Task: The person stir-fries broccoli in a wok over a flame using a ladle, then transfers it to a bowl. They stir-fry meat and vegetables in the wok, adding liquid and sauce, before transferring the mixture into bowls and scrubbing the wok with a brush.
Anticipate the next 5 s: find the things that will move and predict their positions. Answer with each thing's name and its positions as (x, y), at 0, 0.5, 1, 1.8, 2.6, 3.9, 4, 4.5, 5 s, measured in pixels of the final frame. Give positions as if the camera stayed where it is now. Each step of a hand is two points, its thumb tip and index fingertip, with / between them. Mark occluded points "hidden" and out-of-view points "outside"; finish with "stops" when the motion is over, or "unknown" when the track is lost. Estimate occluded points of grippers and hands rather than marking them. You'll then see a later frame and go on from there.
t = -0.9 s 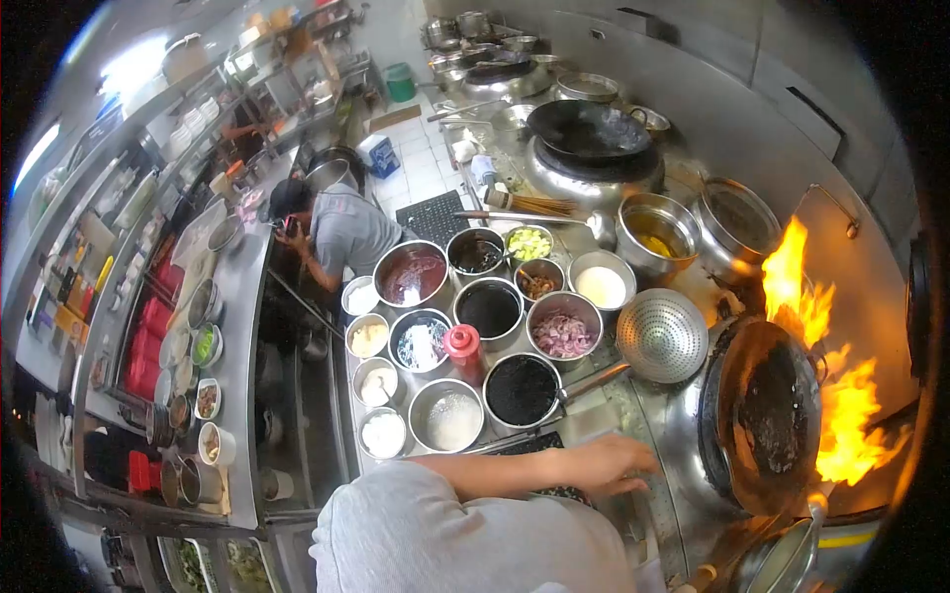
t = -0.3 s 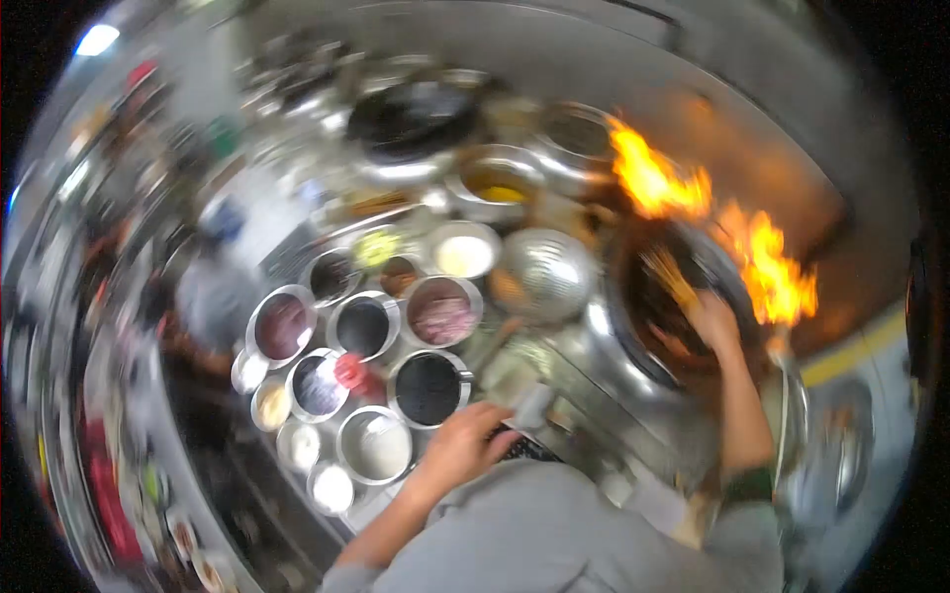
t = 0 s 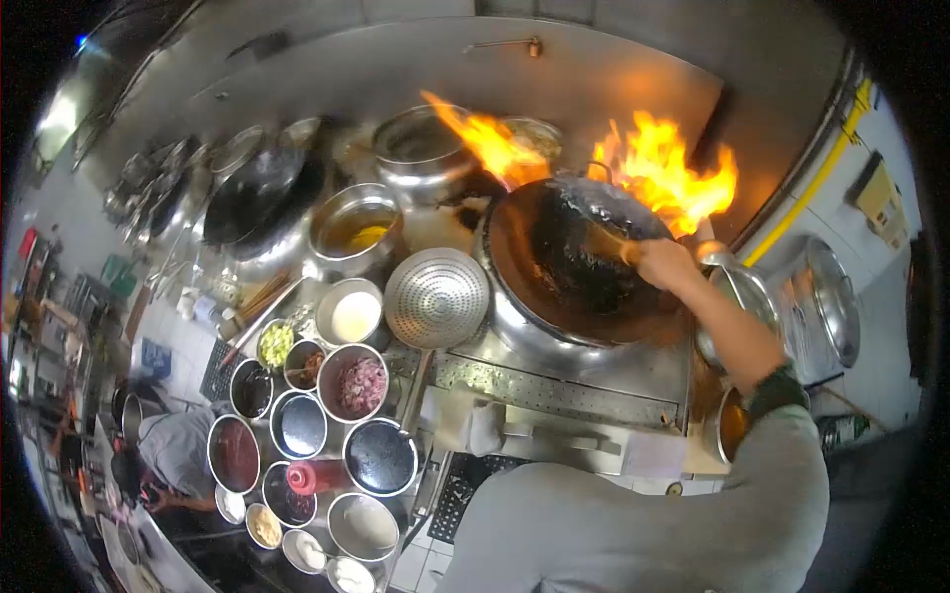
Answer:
black wok: (582, 261) (582, 261) (582, 261) (582, 261) (582, 261) (588, 171) (569, 157) (583, 274) (598, 303)
bamboo wok brush: (612, 246) (612, 243) (589, 234) (606, 294) (636, 235) (682, 389) (674, 402) hidden hidden
left hand: (444, 552)/(436, 552) (450, 544)/(443, 544) (454, 550)/(446, 551) (455, 550)/(445, 547) (484, 508)/(462, 491) (593, 157)/(545, 157) (572, 122)/(535, 125) (623, 359)/(608, 344) (628, 392)/(616, 372)
right hand: (643, 268)/(637, 257) (639, 279)/(639, 258) (618, 276)/(615, 248) (655, 311)/(636, 287) (655, 257)/(656, 252) (682, 425)/(694, 408) (674, 429)/(685, 407) (590, 465)/(578, 439) (565, 496)/(557, 483)

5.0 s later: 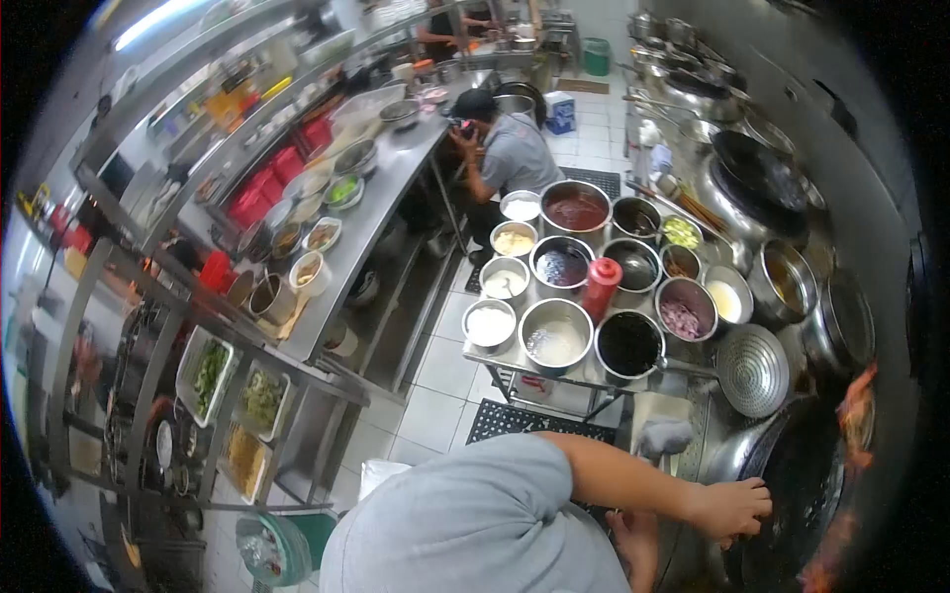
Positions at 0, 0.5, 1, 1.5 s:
black wok: (794, 497) (761, 482) (761, 482) hidden
left hand: (722, 549)/(742, 531) (418, 391)/(419, 382) (337, 345)/(340, 343) (338, 257)/(341, 259)
right hand: (610, 519)/(620, 511) (488, 461)/(499, 436) (400, 401)/(411, 383) (396, 303)/(404, 291)

